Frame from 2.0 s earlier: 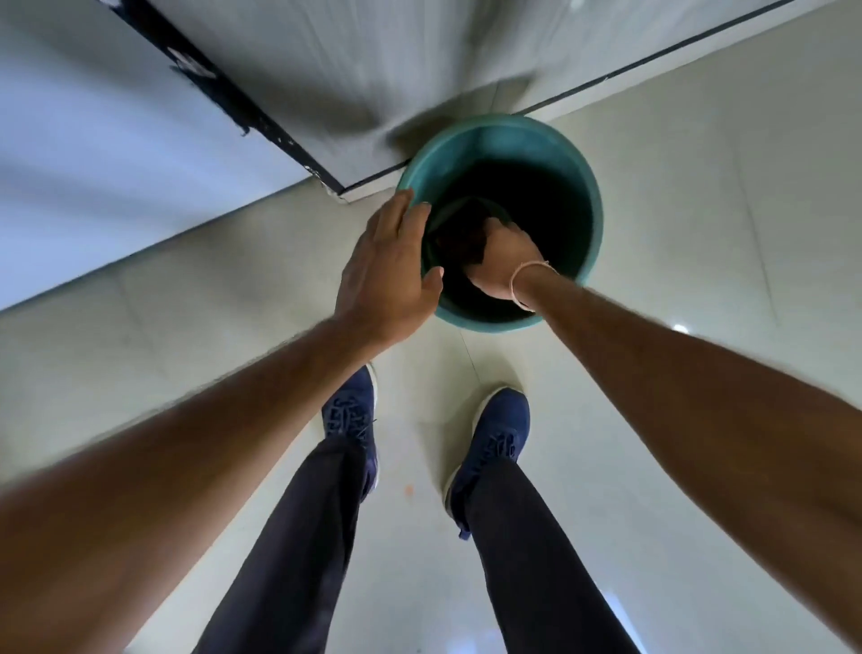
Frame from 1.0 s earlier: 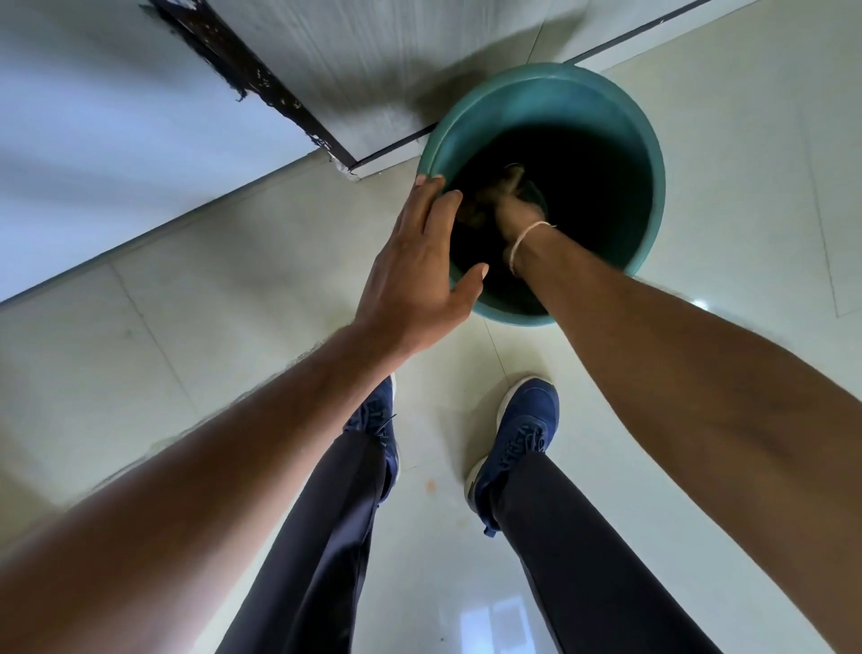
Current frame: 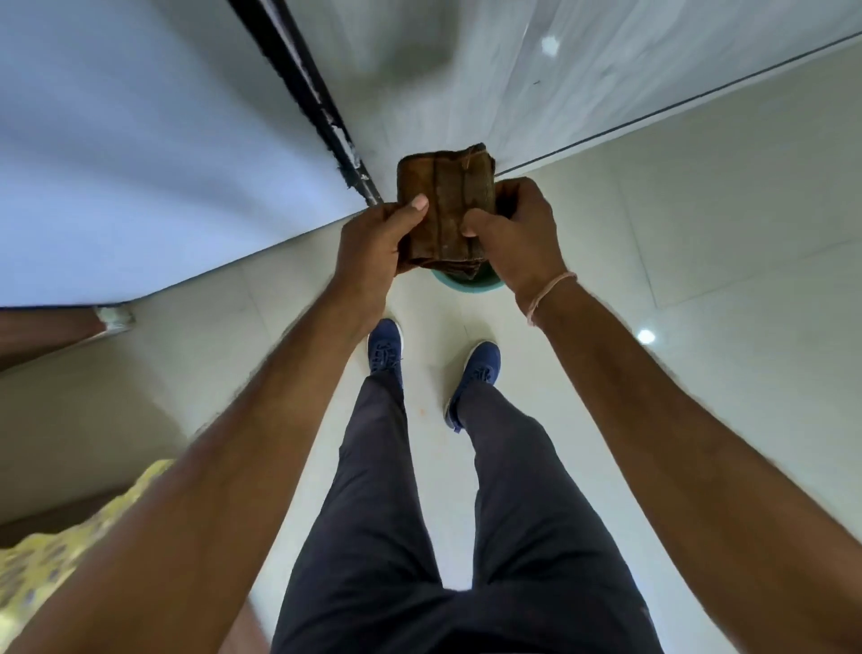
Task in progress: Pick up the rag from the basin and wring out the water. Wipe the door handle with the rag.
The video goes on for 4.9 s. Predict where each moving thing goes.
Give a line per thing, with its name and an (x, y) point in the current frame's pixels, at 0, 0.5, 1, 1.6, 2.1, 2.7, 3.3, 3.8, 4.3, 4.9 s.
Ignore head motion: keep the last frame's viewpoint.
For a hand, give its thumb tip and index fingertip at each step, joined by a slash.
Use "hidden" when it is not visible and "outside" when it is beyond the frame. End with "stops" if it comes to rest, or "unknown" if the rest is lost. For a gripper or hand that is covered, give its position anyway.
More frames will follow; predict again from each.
brown rag: (446, 209) (221, 350) outside outside outside outside outside hidden outside outside
left hand: (427, 200)/(432, 213) (164, 366)/(210, 367) outside outside outside outside outside unknown
right hand: (463, 222)/(480, 205) (255, 359)/(275, 287) outside outside outside outside outside unknown

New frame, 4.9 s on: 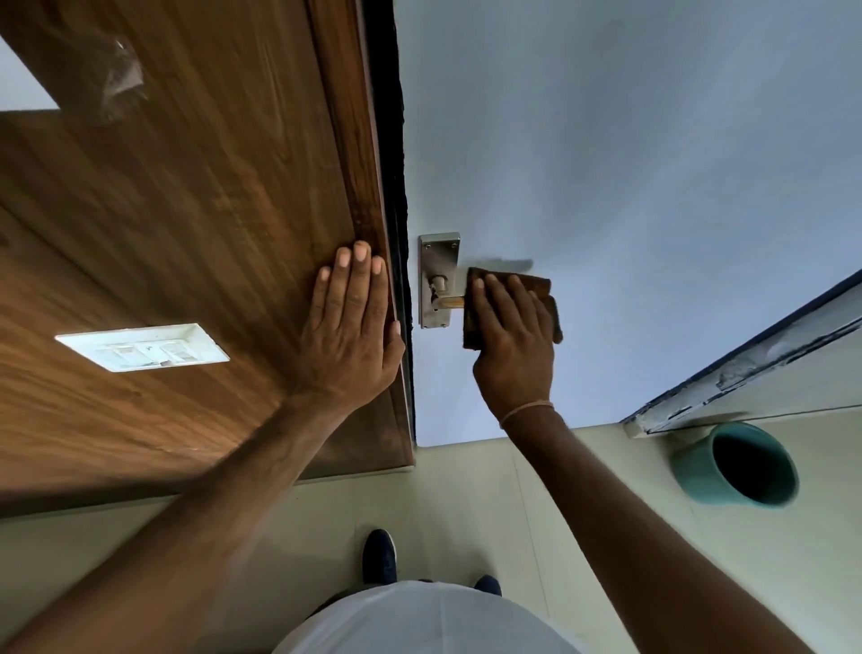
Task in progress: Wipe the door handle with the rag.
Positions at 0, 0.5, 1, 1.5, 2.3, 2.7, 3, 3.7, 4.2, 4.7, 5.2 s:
brown rag: (512, 303) (503, 309) (513, 308) (497, 308) (489, 307) (515, 311) (502, 308) (436, 315) (503, 300) (485, 290) (480, 291)
right hand: (501, 333)/(487, 281) (493, 339)/(482, 286) (498, 330)/(486, 282) (476, 333)/(465, 287) (475, 333)/(458, 286) (507, 344)/(500, 283) (483, 329)/(522, 294) (442, 327)/(441, 300) (480, 317)/(473, 323) (465, 322)/(455, 323) (454, 325)/(445, 324)

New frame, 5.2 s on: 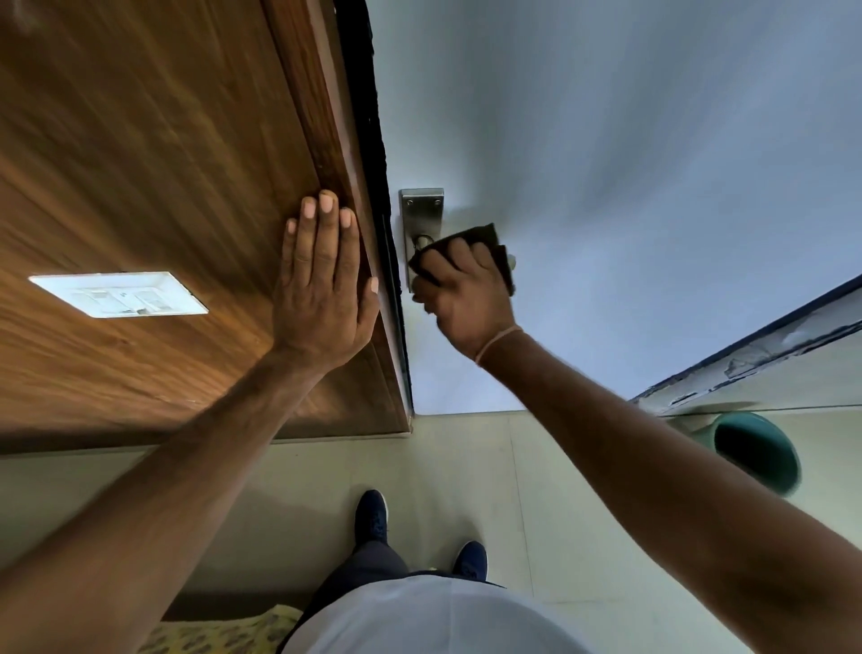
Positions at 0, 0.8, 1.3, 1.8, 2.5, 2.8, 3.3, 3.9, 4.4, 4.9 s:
brown rag: (465, 252) (533, 263) (453, 255) (487, 270) (511, 280) (471, 282) (484, 286) (486, 280) (468, 261) (457, 279)
right hand: (434, 287)/(427, 287) (493, 278)/(496, 285) (417, 276)/(404, 249) (486, 288)/(482, 251) (535, 265)/(515, 245) (496, 272)/(472, 248) (527, 279)/(482, 254) (511, 240)/(499, 252) (409, 258)/(445, 257) (424, 255)/(449, 273)

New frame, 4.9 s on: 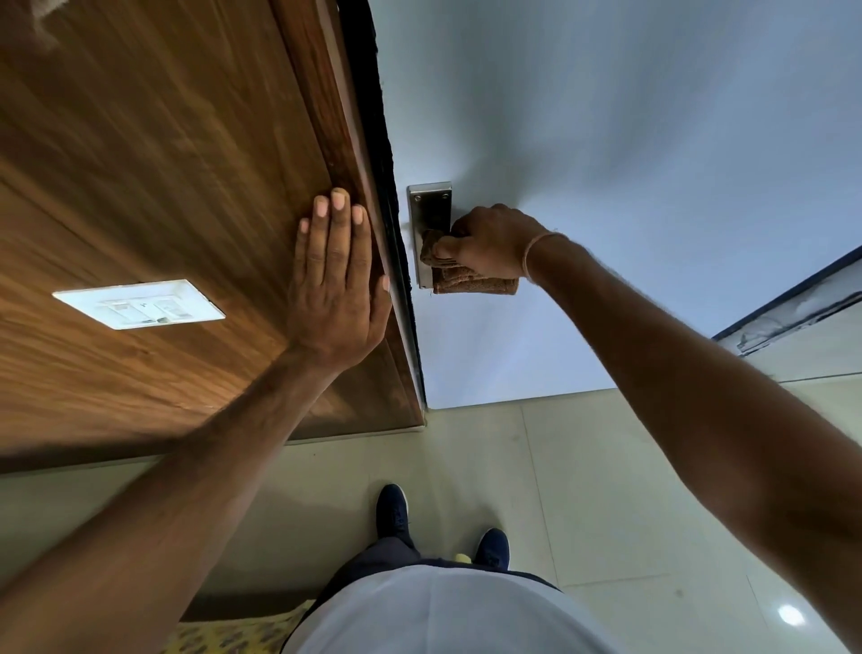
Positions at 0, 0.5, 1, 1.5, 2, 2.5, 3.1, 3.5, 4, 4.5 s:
brown rag: (469, 268) (467, 253) (464, 252) (484, 252) (484, 290) (440, 283) (444, 283) (425, 270) (476, 238) (453, 222)
right hand: (435, 247)/(460, 263) (463, 268)/(462, 251) (458, 263)/(479, 252) (449, 268)/(464, 245) (503, 273)/(487, 259) (474, 237)/(440, 241) (451, 291)/(449, 264) (430, 277)/(416, 249) (470, 264)/(468, 229) (461, 234)/(456, 230)

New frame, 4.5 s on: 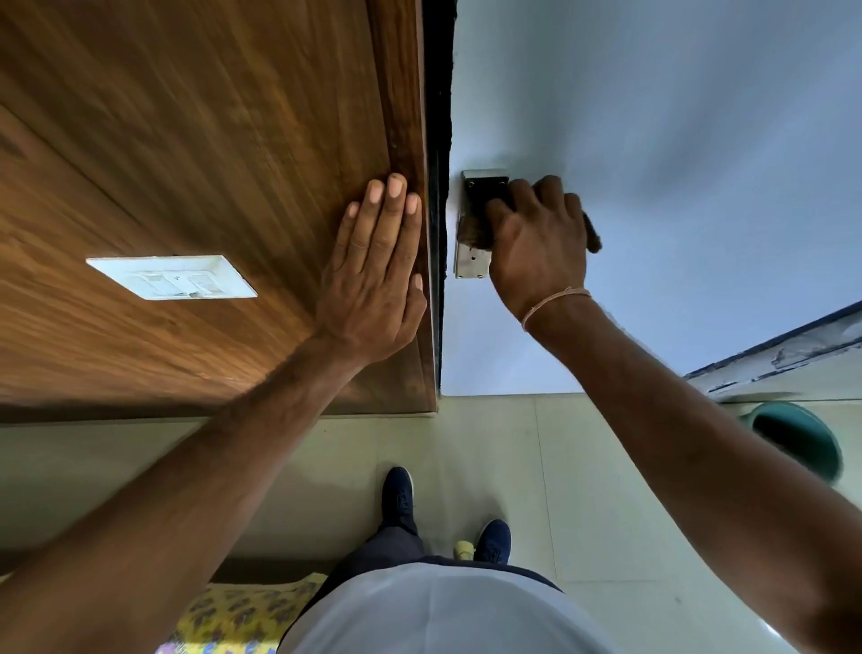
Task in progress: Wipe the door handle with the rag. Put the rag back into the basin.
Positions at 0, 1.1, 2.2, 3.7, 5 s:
brown rag: (505, 216) (574, 282) (560, 273) (783, 478) outside
left hand: (411, 265)/(400, 195) (411, 263)/(396, 193) (419, 264)/(399, 193) (829, 420)/(829, 415) outside
right hand: (514, 229)/(507, 224) (607, 294)/(575, 249) (557, 308)/(605, 245) (830, 491)/(839, 508) outside

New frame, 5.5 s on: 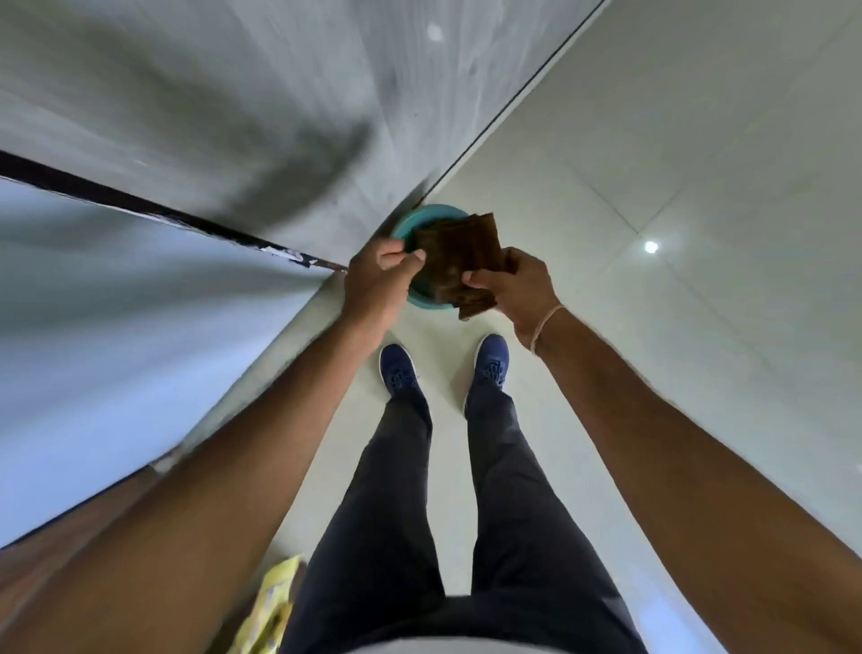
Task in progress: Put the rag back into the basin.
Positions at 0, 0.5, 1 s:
brown rag: (458, 262) (436, 267) (431, 269)
left hand: (420, 253)/(408, 247) (409, 290)/(396, 268) (400, 289)/(391, 268)
right hand: (463, 280)/(477, 269) (441, 269)/(444, 255) (433, 267)/(438, 253)

